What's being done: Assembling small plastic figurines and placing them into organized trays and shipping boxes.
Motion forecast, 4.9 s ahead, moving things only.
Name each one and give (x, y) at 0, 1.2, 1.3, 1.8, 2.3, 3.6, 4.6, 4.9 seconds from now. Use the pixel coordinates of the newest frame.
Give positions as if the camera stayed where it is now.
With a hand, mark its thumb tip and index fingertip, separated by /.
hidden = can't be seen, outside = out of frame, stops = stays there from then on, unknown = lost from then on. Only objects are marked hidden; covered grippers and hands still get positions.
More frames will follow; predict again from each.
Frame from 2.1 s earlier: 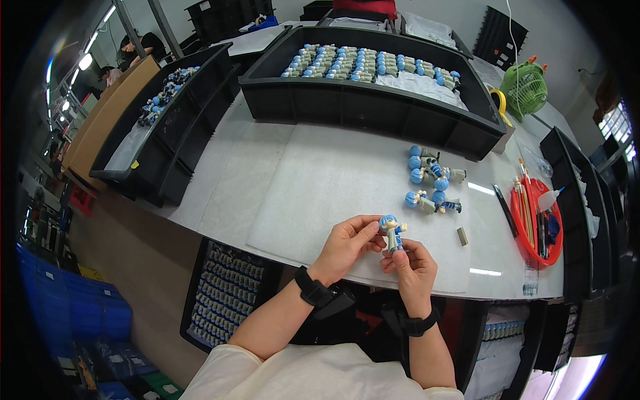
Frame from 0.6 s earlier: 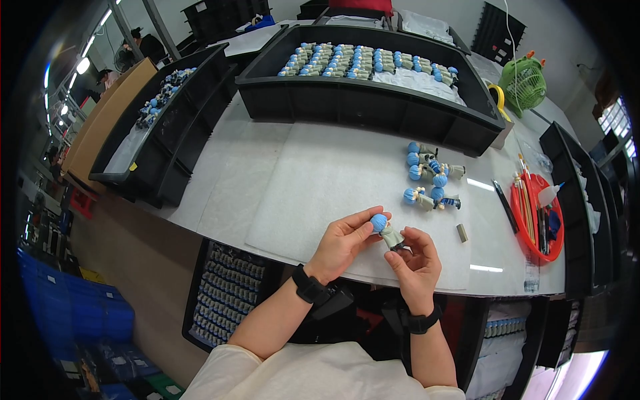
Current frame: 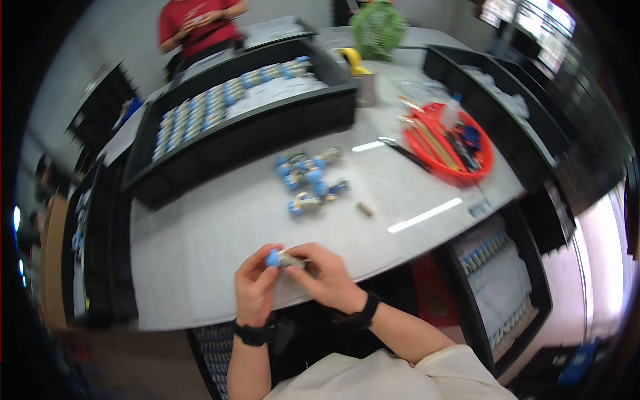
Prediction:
blue-haired figurine: (284, 260) (528, 297) (527, 296) (531, 294) stops
blue-haired figurine: hidden (469, 352) (469, 352) (469, 352) (470, 352) (475, 332) (282, 240) (291, 240)
left hand: (276, 269)/(270, 247) (247, 253)/(250, 244) (243, 255)/(246, 245) (245, 250)/(251, 246) (246, 252)/(251, 245) (381, 286)/(384, 264) (292, 234)/(293, 221) (301, 234)/(303, 220)
right hand: (292, 268)/(291, 253) (523, 305)/(526, 301) (521, 303)/(523, 299) (528, 303)/(526, 298) (488, 354)/(482, 347) (496, 336)/(497, 334) (489, 353)/(484, 343) (492, 350)/(487, 343)

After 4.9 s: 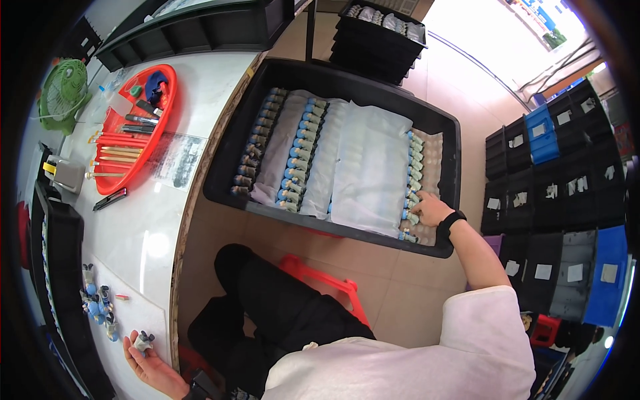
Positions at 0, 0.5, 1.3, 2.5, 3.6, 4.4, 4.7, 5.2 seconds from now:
blue-haired figurine: (142, 343) (158, 337) (160, 326) (167, 338) (167, 342) (163, 342) (165, 347) (160, 343)
small red and gray block: (122, 297) (122, 297) (130, 286) (147, 345) (159, 346) (165, 351) (158, 349) (161, 342)
left hand: (128, 351)/(124, 335) (135, 352)/(134, 333) (142, 356)/(141, 338) (163, 362)/(152, 353) (162, 363)/(156, 360) stops
right hand: (423, 217)/(411, 213) (340, 200)/(327, 194) (131, 289)/(129, 280) (145, 347)/(144, 343) (156, 348)/(158, 345) (160, 348)/(158, 348) (156, 349)/(154, 349) (158, 344)/(156, 343)

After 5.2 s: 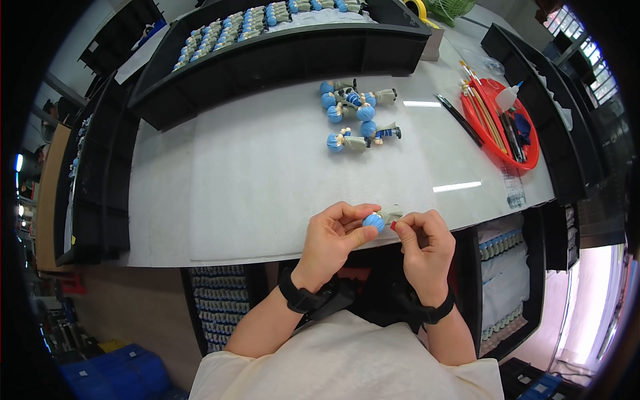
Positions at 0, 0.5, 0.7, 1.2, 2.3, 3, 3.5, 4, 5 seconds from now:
blue-haired figurine: (381, 219) (378, 223) (382, 220) (372, 230) (467, 340) (465, 341) (465, 341) (465, 341) hidden
small red and gray block: (394, 225) (387, 220) (413, 203) (401, 174) stops
left hand: (376, 229)/(370, 218) (376, 230)/(371, 219) (374, 230)/(371, 219) (358, 230)/(363, 216) (324, 197)/(328, 190) (334, 204)/(336, 197) (335, 206)/(341, 200) (334, 206)/(339, 200) (353, 213)/(358, 207)
right hand: (398, 224)/(402, 223) (397, 223)/(399, 222) (415, 205)/(418, 202) (395, 241)/(395, 222) (466, 347)/(471, 344) (469, 349)/(466, 342) (477, 338)/(481, 330) (491, 329)/(493, 323) (541, 275)/(536, 278)

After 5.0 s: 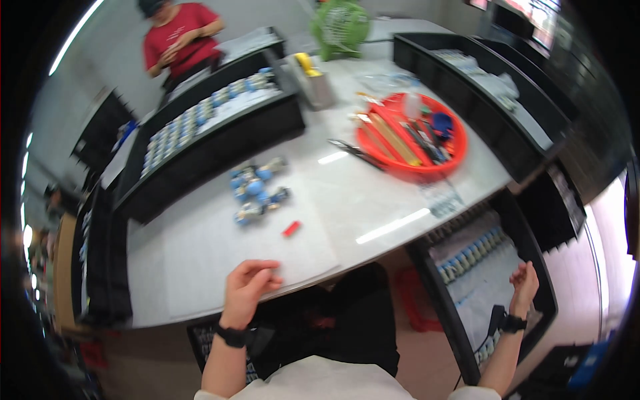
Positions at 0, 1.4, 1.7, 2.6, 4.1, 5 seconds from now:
blue-haired figurine: (249, 213) (246, 256) (245, 264) stops
left hand: (265, 272)/(270, 267) (224, 253)/(236, 247) (227, 255)/(239, 250) (222, 257)/(234, 246) stops
right hand: (528, 264)/(523, 270) (241, 272)/(249, 249) (243, 287)/(242, 258) (244, 280)/(249, 255) (246, 276)/(247, 252) unknown

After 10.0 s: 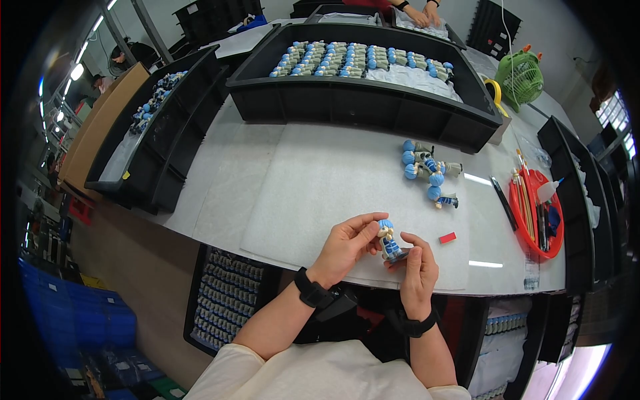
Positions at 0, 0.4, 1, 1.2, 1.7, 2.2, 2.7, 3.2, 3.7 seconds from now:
blue-haired figurine: (390, 241) (392, 234) (388, 234) (386, 235) (386, 235) (387, 236) (386, 236) (385, 234) (388, 226)
right hand: (412, 248)/(404, 237) (391, 256)/(401, 235) (388, 256)/(398, 238) (383, 258)/(395, 238) (379, 260)/(392, 243) (379, 259)/(393, 244) (379, 260)/(393, 243) (378, 257)/(393, 238) (382, 249)/(392, 235)

